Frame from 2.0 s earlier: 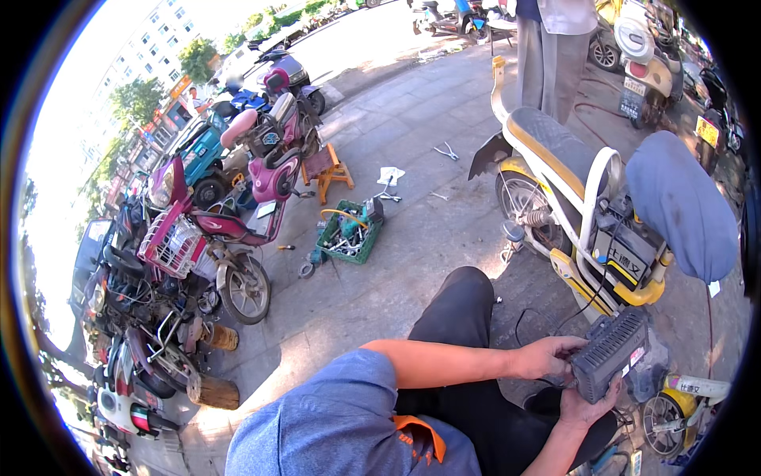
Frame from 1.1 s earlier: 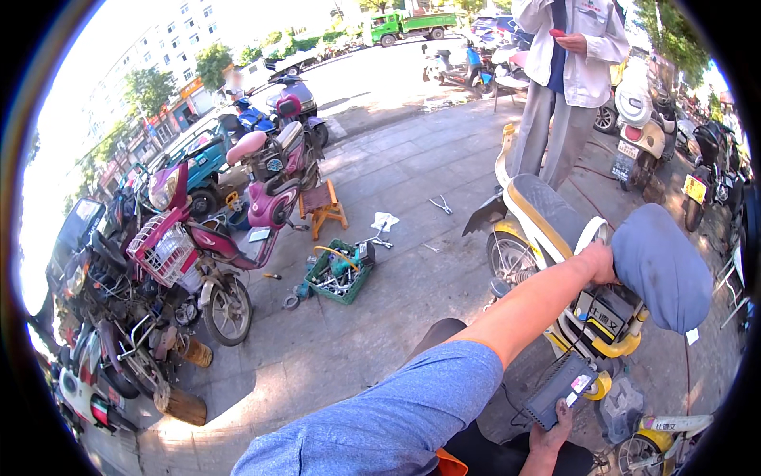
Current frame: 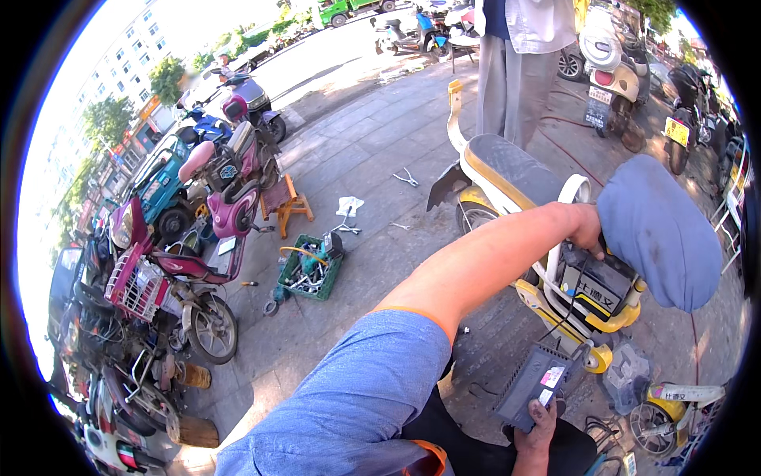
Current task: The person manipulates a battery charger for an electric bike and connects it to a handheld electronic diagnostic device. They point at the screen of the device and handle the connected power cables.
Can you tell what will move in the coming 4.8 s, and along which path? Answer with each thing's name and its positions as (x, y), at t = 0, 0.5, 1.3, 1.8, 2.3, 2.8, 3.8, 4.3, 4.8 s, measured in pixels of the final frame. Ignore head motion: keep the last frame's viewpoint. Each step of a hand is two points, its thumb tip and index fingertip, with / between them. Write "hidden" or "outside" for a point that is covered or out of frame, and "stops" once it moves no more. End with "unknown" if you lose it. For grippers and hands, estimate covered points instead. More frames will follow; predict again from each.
black battery charger with cords: (533, 388) (529, 392) (527, 397) (521, 380) (519, 381) (518, 381) (499, 370) (525, 374) (557, 338)
left hand: (601, 260)/(613, 240) (594, 259)/(610, 232) (596, 257)/(606, 234) (595, 256)/(594, 230) (595, 249)/(596, 234) (593, 254)/(590, 248) (587, 238)/(594, 213) (597, 243)/(598, 223) (566, 269)/(586, 285)
right hand: (532, 404)/(542, 380) (531, 410)/(538, 386) (535, 413)/(540, 388) (523, 395)/(534, 373) (517, 397)/(530, 374) (518, 397)/(530, 376) (509, 395)/(525, 373) (528, 389)/(541, 370) (554, 367)/(585, 335)

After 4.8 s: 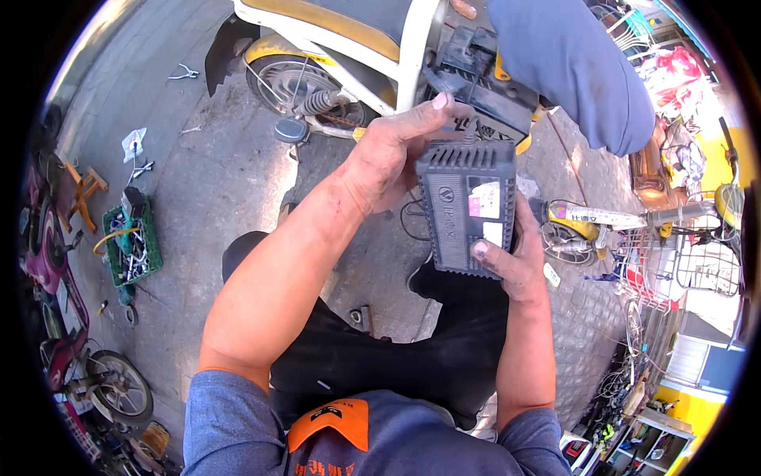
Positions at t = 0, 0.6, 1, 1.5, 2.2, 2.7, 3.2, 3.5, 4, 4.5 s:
black battery charger with cords: (468, 207) (427, 183) (438, 190) (409, 163) (366, 133) outside outside outside stops
left hand: (458, 104)/(479, 121) (423, 96)/(459, 118) (447, 110)/(452, 126) (449, 122)/(436, 105) (379, 58)/(383, 68) outside outside (459, 4)/outside (467, 54)/(463, 53) (452, 49)/(452, 48)
right hand: (477, 245)/(490, 184) (536, 152)/(531, 132) (501, 202)/(498, 187) (475, 93)/(487, 99) (465, 68)/(480, 87) (463, 69)/(474, 88) (456, 69)/(467, 88) (468, 70)/(475, 92) (465, 74)/(472, 93) (461, 67)/(469, 75)

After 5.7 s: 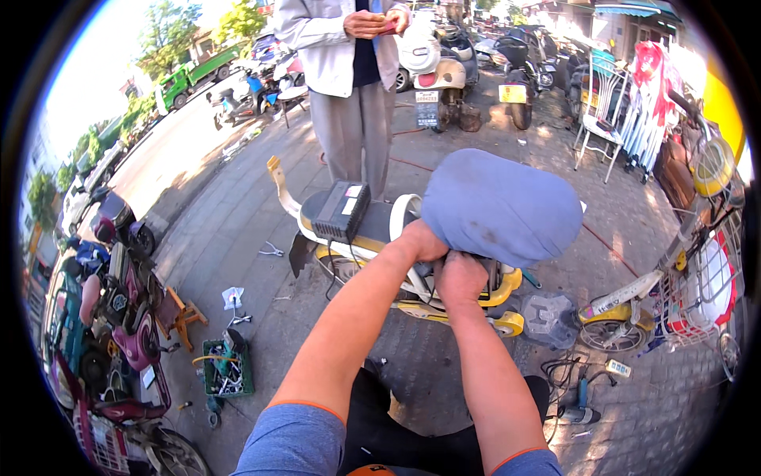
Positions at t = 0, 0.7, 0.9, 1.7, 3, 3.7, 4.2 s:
black battery charger with cords: (341, 211) (341, 211) (341, 211) (341, 211) (341, 211) (341, 211) (289, 238)
left hand: (445, 241)/(449, 236) (445, 241)/(451, 231) (445, 240)/(452, 228) (455, 256)/(445, 253) (453, 249)/(448, 247) (360, 229)/(336, 211) (274, 264)/(279, 251)
right hand: (440, 256)/(448, 259) (439, 261)/(448, 260) (439, 261)/(448, 260) (457, 287)/(444, 273) (457, 208)/(463, 206) (439, 295)/(422, 288) (494, 393)/(486, 387)

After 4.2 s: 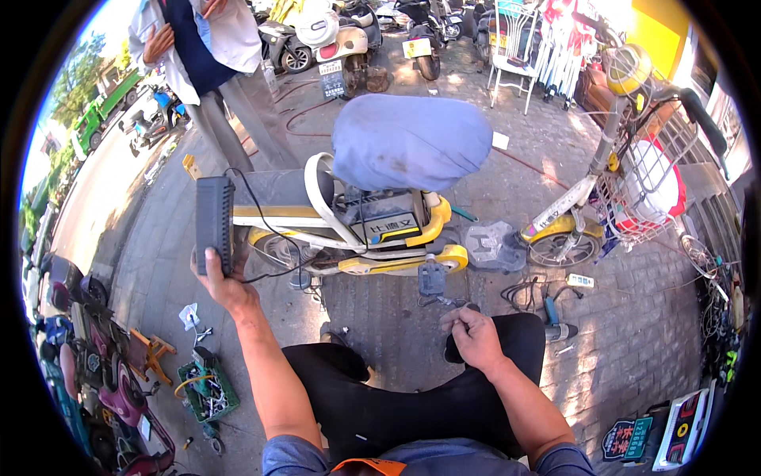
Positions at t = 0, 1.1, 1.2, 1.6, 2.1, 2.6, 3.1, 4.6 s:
black battery charger with cords: (215, 225) (465, 235) (476, 233) (497, 270) (480, 309) (499, 312) stops
left hand: (207, 254)/(210, 241) (447, 250)/(464, 242) (456, 250)/(472, 239) (476, 263)/(474, 236) (473, 309)/(451, 283) (492, 314)/(478, 301) (493, 315)/(475, 305) (498, 308)/(473, 306)
right hand: (455, 325)/(446, 321) (516, 327)/(516, 318) (540, 306)/(542, 306) (611, 307)/(612, 311) (615, 351)/(614, 361) (592, 282)/(592, 288) (569, 283)/(572, 276) (580, 279)/(580, 279)

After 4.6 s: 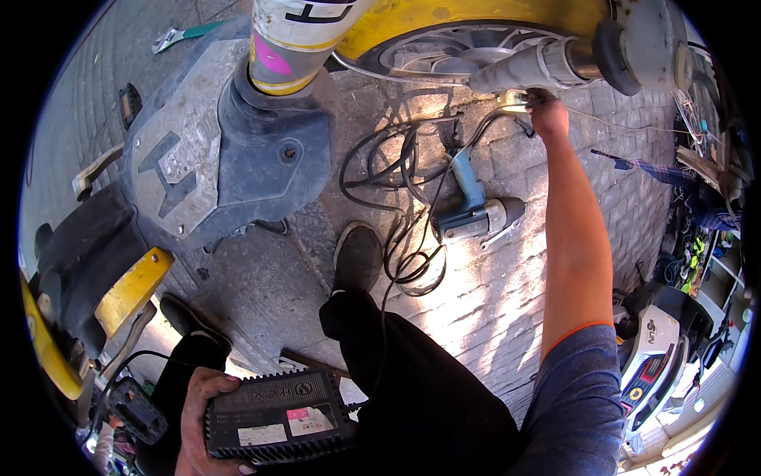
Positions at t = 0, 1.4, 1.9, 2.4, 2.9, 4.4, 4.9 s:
black battery charger with cords: (278, 415) outside outside outside outside outside outside
left hand: (258, 471)/(229, 381) outside/(179, 473) outside outside/(172, 475) outside/(181, 473) outside/(192, 469) outside/(194, 470)
right hand: (529, 95)/(528, 92) outside outside/(217, 456) outside/(233, 464) outside/(234, 467) outside/(249, 446) outside/(251, 451)

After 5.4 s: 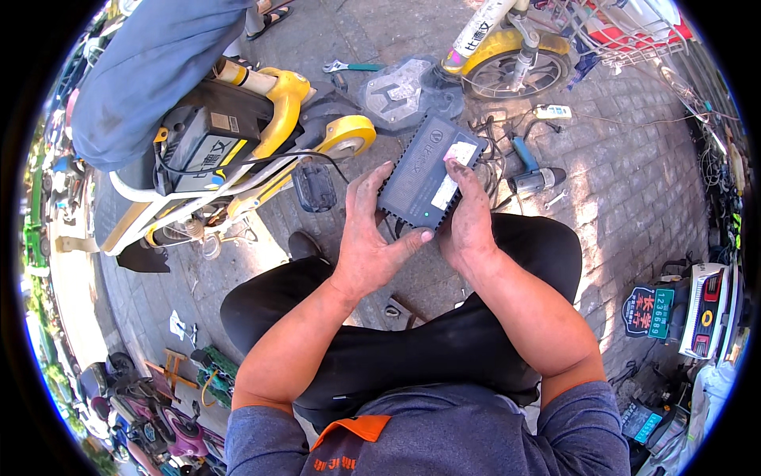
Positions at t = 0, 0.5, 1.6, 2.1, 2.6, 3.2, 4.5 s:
left hand: (430, 241)/(388, 166) (432, 239)/(387, 166) (435, 239)/(391, 165) (436, 239)/(393, 166) (427, 239)/(387, 167) (425, 231)/(389, 169) (379, 197)/(366, 169)
right hand: (453, 161)/(437, 160) (453, 162)/(436, 161) (457, 162)/(440, 160) (458, 163)/(442, 160) (451, 163)/(439, 161) (448, 161)/(437, 155) (466, 152)/(446, 144)

